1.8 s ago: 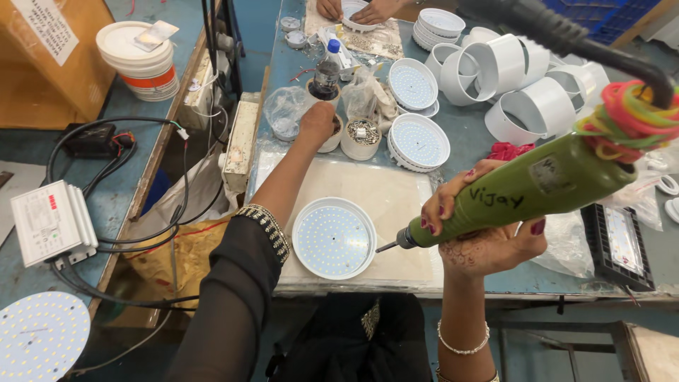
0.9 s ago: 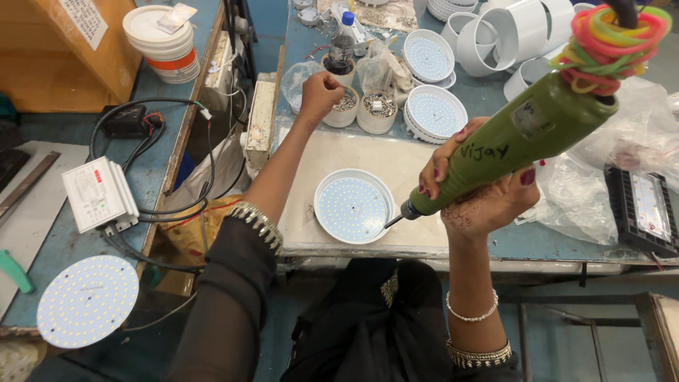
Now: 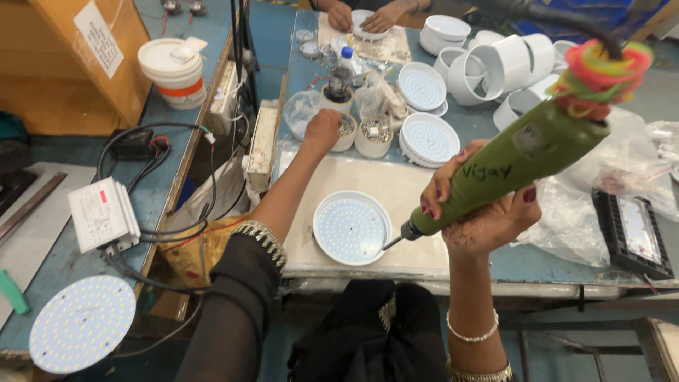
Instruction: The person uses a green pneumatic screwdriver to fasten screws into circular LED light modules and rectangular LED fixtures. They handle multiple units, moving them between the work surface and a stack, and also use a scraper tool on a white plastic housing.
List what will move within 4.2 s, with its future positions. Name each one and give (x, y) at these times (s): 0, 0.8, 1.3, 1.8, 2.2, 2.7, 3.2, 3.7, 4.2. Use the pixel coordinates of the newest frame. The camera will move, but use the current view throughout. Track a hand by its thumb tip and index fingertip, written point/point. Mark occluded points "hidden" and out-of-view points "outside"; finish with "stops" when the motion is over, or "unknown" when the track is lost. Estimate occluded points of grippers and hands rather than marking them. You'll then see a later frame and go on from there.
green electric screwdriver: (509, 164) (510, 181) (518, 168) (469, 178) (455, 181) (382, 153) (343, 157) (336, 169) (386, 148)
round white LED light housing: (352, 227) (352, 227) (352, 227) (352, 227) (352, 227) (345, 236) (341, 239) stops
left hand: (341, 120)/(345, 119) (355, 118)/(354, 116) (335, 244)/(330, 231) (332, 262)/(325, 242) (330, 261)/(327, 237) (315, 217)/(300, 221) (309, 217)/(296, 226) stops
right hand: (542, 184)/(463, 170) (534, 197)/(467, 177) (571, 195)/(474, 173) (513, 200)/(427, 177) (489, 198)/(414, 179) (403, 168)/(356, 156) (361, 170)/(320, 160) (351, 186)/(314, 170) (406, 163)/(357, 150)

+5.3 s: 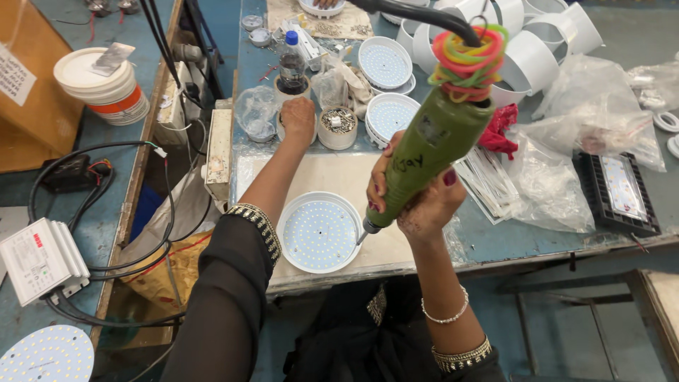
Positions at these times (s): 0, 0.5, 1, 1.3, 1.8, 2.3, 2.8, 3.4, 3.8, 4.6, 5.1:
green electric screwdriver: (424, 152) (414, 154) (455, 116) (426, 126) (411, 131) (403, 156) (390, 162) (339, 95) (317, 103) (307, 102) (307, 105)
left hand: (304, 105)/(306, 106) (300, 106)/(301, 110) (331, 203)/(325, 200) (331, 240)/(327, 238) (327, 245)/(324, 241) (335, 236)/(335, 228) (334, 229)/(331, 225) (295, 215)/(312, 207) (292, 220)/(307, 211) (289, 218)/(294, 203) (289, 217)/(294, 203)
right hand: (455, 167)/(393, 154) (445, 170)/(384, 158) (518, 137)/(423, 132) (489, 149)/(391, 136) (464, 152)/(377, 142) (465, 136)/(401, 129) (444, 136)/(390, 128) (359, 104)/(318, 102) (340, 104)/(303, 108) (277, 121)/(286, 110) (278, 129)/(285, 115)

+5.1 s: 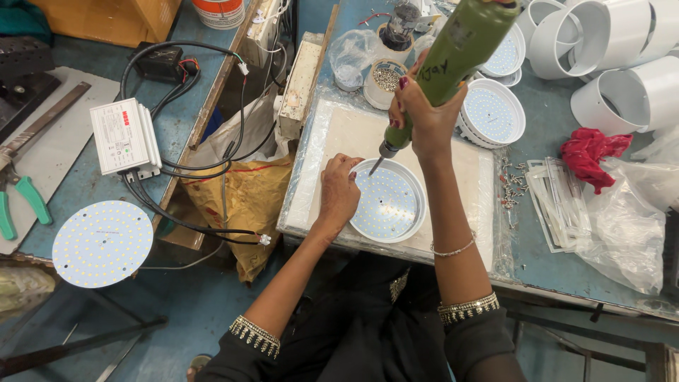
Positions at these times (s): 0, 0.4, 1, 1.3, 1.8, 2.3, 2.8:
green electric screwdriver: (446, 66) (514, 72) (530, 110) (536, 111) (528, 117) (517, 110) (539, 160)
left hand: (354, 176)/(363, 163) (351, 176)/(360, 163) (351, 176)/(360, 163) (351, 176)/(360, 164) (352, 176)/(361, 163) (352, 174)/(362, 161) (351, 167)/(349, 147)
right hand: (404, 82)/(414, 69) (458, 89)/(470, 80) (476, 116)/(488, 110) (481, 117)/(494, 109) (470, 131)/(488, 113) (464, 124)/(479, 105) (538, 153)/(522, 168)

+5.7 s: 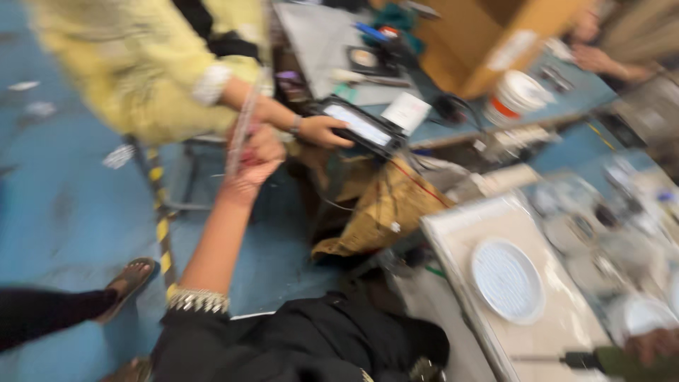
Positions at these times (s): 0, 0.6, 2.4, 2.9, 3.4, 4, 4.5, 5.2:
flat round LED board: (244, 125) hidden (437, 228) (454, 201) (471, 174) (449, 158) (590, 378) (447, 119)
left hand: (249, 114)/(245, 132) (273, 125)/(260, 142) (471, 206)/(461, 219) (484, 192)/(464, 208) (464, 172)/(467, 185) (418, 159)/(421, 150) (591, 355)/(582, 346) (450, 110)/(429, 96)

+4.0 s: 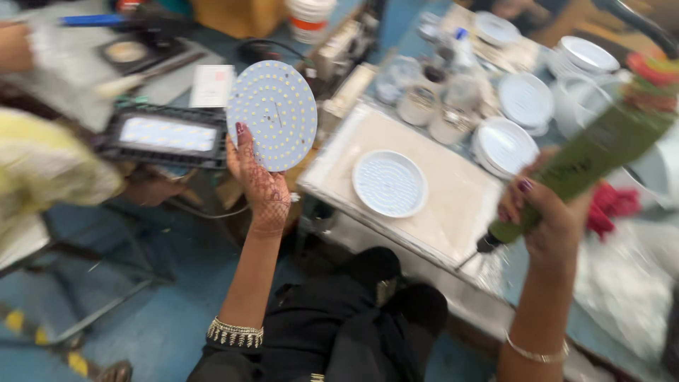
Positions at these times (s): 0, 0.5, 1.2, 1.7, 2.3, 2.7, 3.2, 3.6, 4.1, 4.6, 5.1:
green electric screwdriver: (581, 159) (619, 161) (585, 150) (565, 149) (557, 112) (507, 89) (500, 130) (502, 131) (504, 129) (506, 128) (491, 152)
flat round LED board: (272, 116) (482, 210) (250, 73) (207, 61) (204, 71) (203, 64) stops
left hand: (242, 137)/(244, 123) (475, 192)/(468, 189) (246, 63)/(218, 59) (211, 48)/(208, 52) (203, 74)/(161, 59) (339, 141)/(326, 135) (369, 159)/(370, 154) stops
right hand: (530, 190)/(539, 174) (557, 185)/(567, 160) (529, 175)/(533, 161) (524, 171)/(531, 156) (529, 117)/(534, 102) (460, 103)/(475, 89) (455, 137)/(473, 123) (454, 136)/(474, 124) (455, 136)/(474, 126) (457, 136)/(475, 125) (439, 148)/(468, 139)

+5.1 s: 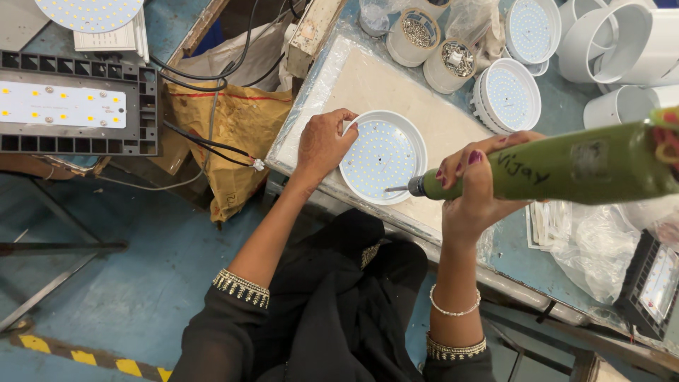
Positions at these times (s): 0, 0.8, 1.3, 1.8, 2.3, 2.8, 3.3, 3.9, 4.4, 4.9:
green electric screwdriver: (546, 170) (507, 96) (504, 86) (450, 103) (567, 71) (568, 53) outside outside outside outside
round white LED light housing: (383, 157) (385, 155) (385, 155) (380, 158) (384, 155) (382, 154) (368, 154) stops
left hand: (356, 127)/(356, 120) (358, 124)/(357, 117) (359, 125)/(358, 117) (358, 127)/(357, 121) (357, 125)/(356, 118) (354, 123)/(351, 115) (341, 124)/(340, 116) stops
right hand: (473, 154)/(512, 142) (439, 92)/(466, 79) (439, 85)/(465, 73) (395, 98)/(424, 83) (488, 70)/(509, 60) (485, 66)/(501, 56) outside (404, 16)/outside outside (559, 103)/(552, 86)

